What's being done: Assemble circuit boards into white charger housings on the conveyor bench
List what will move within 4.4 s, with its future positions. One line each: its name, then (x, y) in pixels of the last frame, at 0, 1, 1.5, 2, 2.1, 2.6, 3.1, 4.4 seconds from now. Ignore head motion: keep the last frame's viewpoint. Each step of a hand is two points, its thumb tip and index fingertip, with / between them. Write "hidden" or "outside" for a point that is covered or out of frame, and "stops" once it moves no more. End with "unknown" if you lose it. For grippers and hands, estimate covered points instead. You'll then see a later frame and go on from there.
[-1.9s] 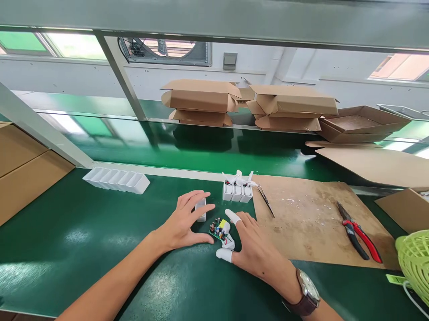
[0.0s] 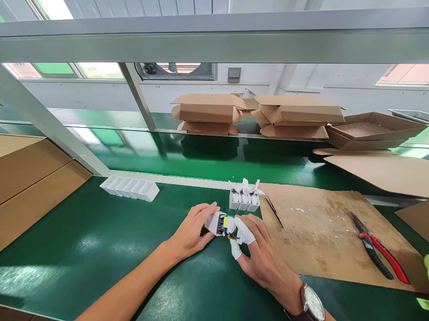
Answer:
white charger housing: (214, 223) (216, 223) (216, 224) (216, 224) (216, 224) (217, 224) (225, 230) (227, 231)
left hand: (212, 227)/(217, 205) (212, 228)/(218, 206) (213, 229)/(218, 207) (212, 227)/(218, 205) (212, 227)/(218, 204) (212, 228)/(218, 205) (220, 241)/(225, 209) (224, 245)/(223, 213)
right hand: (241, 237)/(234, 216) (241, 237)/(234, 218) (242, 238)/(234, 221) (243, 237)/(233, 220) (243, 238)/(233, 218) (244, 241)/(232, 221) (240, 236)/(238, 217) (236, 241)/(224, 237)

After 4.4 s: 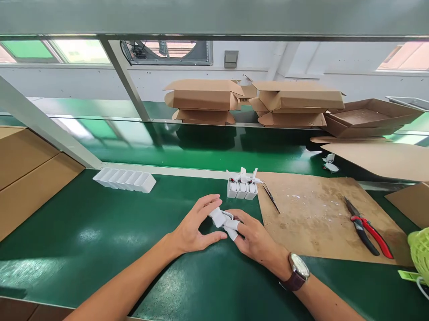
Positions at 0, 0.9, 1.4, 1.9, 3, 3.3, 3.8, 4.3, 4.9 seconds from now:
white charger housing: (225, 220) (222, 221) (223, 220) (227, 225) (219, 189) (223, 191) stops
white charger housing: (148, 183) (148, 183) (148, 183) (148, 183) (148, 183) (148, 183) (152, 184) (206, 210) (208, 214)
circuit board with plug: (331, 167) (331, 167) (331, 167) (331, 167) (331, 167) (331, 167) (331, 167) (331, 167) (301, 184)
left hand: (222, 233)/(220, 203) (213, 220)/(212, 211) (225, 243)/(214, 195) (223, 236)/(219, 208) (219, 196)/(209, 175) (215, 198)/(210, 178) (155, 181)/(153, 186) (207, 214)/(204, 213) (208, 221)/(208, 214)
right hand: (234, 229)/(222, 226) (229, 228)/(224, 219) (229, 222)/(224, 209) (231, 219)/(221, 216) (254, 202)/(257, 186) (256, 201)/(259, 184) (264, 195)/(267, 179) (266, 172)/(267, 166) (302, 169)/(293, 177)

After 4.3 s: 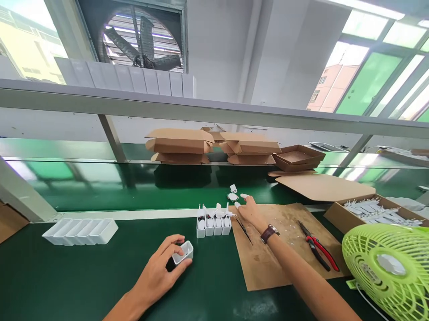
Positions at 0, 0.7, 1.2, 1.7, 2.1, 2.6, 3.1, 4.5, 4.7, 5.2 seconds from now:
white charger housing: (183, 252) (186, 256) (185, 258) (185, 258) (185, 259) (180, 252) (190, 260) (190, 262) (191, 262) (196, 267)
circuit board with plug: (233, 196) (261, 212) (227, 299) (212, 264) (208, 259) (208, 258) (202, 256) (201, 259) (201, 259) (197, 265)
left hand: (185, 257)/(182, 257) (186, 265)/(186, 257) (186, 267)/(185, 258) (188, 270)/(188, 253) (187, 270)/(188, 245) (185, 260)/(175, 231) (185, 271)/(190, 239) (188, 274)/(193, 239) (188, 274)/(194, 240) (195, 283)/(198, 243)
right hand: (238, 204)/(239, 198) (259, 200)/(257, 207) (222, 258)/(218, 253) (222, 274)/(211, 259) (222, 269)/(212, 248) (223, 267)/(211, 248) (216, 271)/(209, 251) (217, 271)/(206, 253) (218, 273)/(205, 253) (213, 271)/(205, 252)

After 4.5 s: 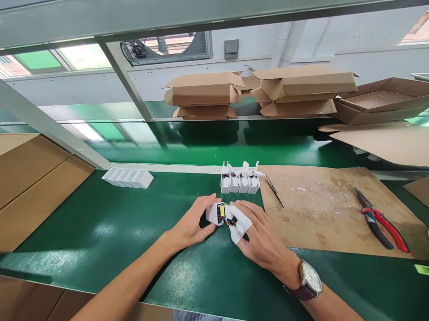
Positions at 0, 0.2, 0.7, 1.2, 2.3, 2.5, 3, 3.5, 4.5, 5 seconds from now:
white charger housing: (214, 213) (215, 212) (204, 224) (177, 224) (213, 212) (213, 213) (213, 214) (198, 235) (192, 212) (220, 195)
left hand: (212, 220)/(216, 195) (213, 221)/(217, 195) (220, 228)/(222, 198) (211, 216)/(211, 190) (214, 218)/(210, 194) (214, 219)/(211, 194) (214, 219)/(210, 193) (221, 231)/(209, 203) (206, 206)/(199, 183) (218, 189)/(210, 170)
right hand: (241, 224)/(230, 209) (242, 226)/(229, 208) (236, 225)/(229, 208) (225, 218)/(210, 210) (232, 224)/(218, 214) (230, 223)/(217, 216) (229, 222)/(221, 212) (226, 215)/(215, 212) (236, 208)/(229, 197) (255, 196)/(254, 184)

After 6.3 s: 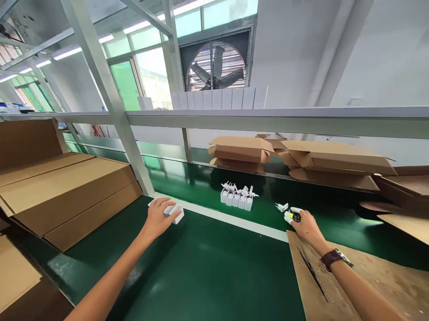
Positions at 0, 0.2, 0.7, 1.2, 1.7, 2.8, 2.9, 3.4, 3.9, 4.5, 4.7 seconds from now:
white charger housing: (176, 213) (175, 214) (231, 245) (228, 253) (232, 263) (237, 282) (236, 271) (236, 276) (237, 277) (238, 276) (240, 281)
circuit board with plug: (294, 217) (286, 219) (260, 265) (254, 266) (255, 274) (267, 268) (259, 277) (252, 280) (253, 280) (254, 278) (255, 284)
left hand: (178, 207)/(173, 204) (180, 219)/(177, 221) (232, 255)/(230, 257) (231, 265)/(231, 239) (234, 277)/(233, 242) (243, 303)/(244, 266) (243, 290)/(243, 256) (240, 281)/(248, 258) (242, 283)/(250, 259) (244, 286)/(251, 259) (247, 292)/(255, 264)
right hand: (288, 217)/(289, 213) (276, 220)/(277, 210) (283, 277)/(268, 259) (256, 280)/(250, 255) (272, 299)/(258, 265) (276, 287)/(280, 261) (272, 297)/(274, 267) (268, 305)/(263, 270) (270, 305)/(262, 268) (266, 301)/(266, 266) (261, 303)/(259, 269)

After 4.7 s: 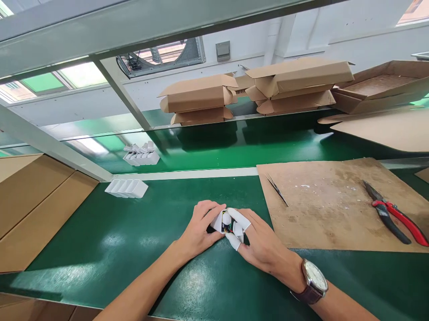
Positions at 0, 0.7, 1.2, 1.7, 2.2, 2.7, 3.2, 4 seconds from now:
white charger housing: (219, 221) (219, 219) (221, 221) (226, 219) (227, 220) (228, 220) (226, 218) (229, 222)
left hand: (225, 227)/(226, 205) (218, 220)/(215, 196) (223, 231)/(209, 193) (220, 223)/(217, 212) (220, 224)/(215, 214) (220, 224)/(215, 215) (223, 225)/(209, 196) (223, 232)/(218, 207)
right hand: (234, 231)/(227, 209) (231, 226)/(217, 218) (235, 226)/(222, 223) (234, 226)/(222, 216) (233, 226)/(224, 217) (234, 227)/(224, 219) (235, 224)/(225, 221) (233, 215)/(224, 213)

